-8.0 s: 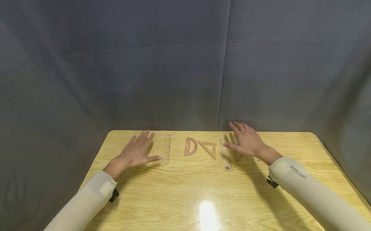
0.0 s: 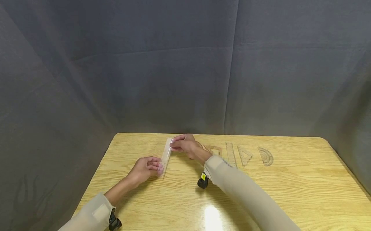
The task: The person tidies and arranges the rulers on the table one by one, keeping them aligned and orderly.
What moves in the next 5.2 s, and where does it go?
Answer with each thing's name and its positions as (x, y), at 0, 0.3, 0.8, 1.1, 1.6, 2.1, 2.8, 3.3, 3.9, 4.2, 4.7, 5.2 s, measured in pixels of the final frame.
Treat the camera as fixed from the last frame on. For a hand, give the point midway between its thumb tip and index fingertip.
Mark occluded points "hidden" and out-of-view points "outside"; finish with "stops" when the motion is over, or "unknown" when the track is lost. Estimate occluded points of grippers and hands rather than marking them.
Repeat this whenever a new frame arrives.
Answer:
clear straight ruler: (166, 158) (163, 162) (158, 172) (153, 177) (146, 184) (143, 185) (141, 187) stops
left hand: (164, 163) (161, 168) (155, 179) (151, 184) (144, 192) (141, 193) (140, 194) (139, 194) (139, 193) (139, 191) (142, 185) (147, 178)
right hand: (172, 142) (169, 145) (165, 152) (160, 158) (153, 164) (151, 165) (151, 166) (150, 167) (150, 168) (151, 168) (161, 165) (169, 167)

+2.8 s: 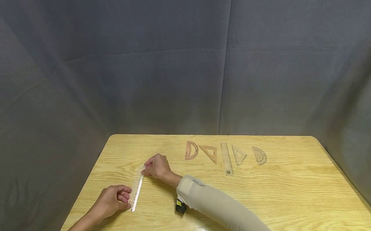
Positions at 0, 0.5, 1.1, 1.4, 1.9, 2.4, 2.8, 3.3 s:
left hand: (136, 195) (135, 195) (134, 194) (135, 192) (137, 187) (143, 179) (150, 175) (157, 173)
right hand: (147, 167) (146, 168) (145, 169) (147, 169) (157, 166) (164, 167) (173, 167) (185, 164)

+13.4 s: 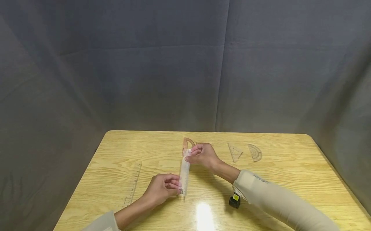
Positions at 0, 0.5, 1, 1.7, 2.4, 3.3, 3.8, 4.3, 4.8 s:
clear straight ruler with dark logo: (185, 172) (174, 174) (162, 176) (151, 180) (145, 183) stops
left hand: (182, 182) (171, 183) (161, 185) (149, 188) (143, 192) (142, 192) (142, 192) (143, 190) (145, 183)
right hand: (189, 154) (179, 156) (168, 158) (158, 161) (153, 165) (152, 165) (151, 165) (151, 164) (156, 163)

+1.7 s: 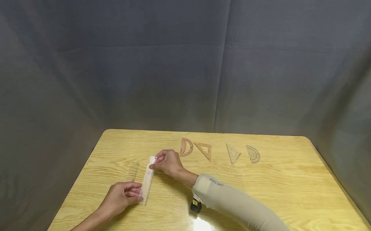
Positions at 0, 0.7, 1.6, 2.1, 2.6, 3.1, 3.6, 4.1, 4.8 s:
clear straight ruler with dark logo: (148, 180) (142, 183) stops
left hand: (146, 188) (140, 192) (139, 192) (139, 192) (140, 190) (143, 183) (147, 173) (152, 166) (161, 158)
right hand: (155, 161) (150, 165) (149, 164) (148, 165) (149, 164) (154, 163) (162, 159) (171, 158) (184, 156)

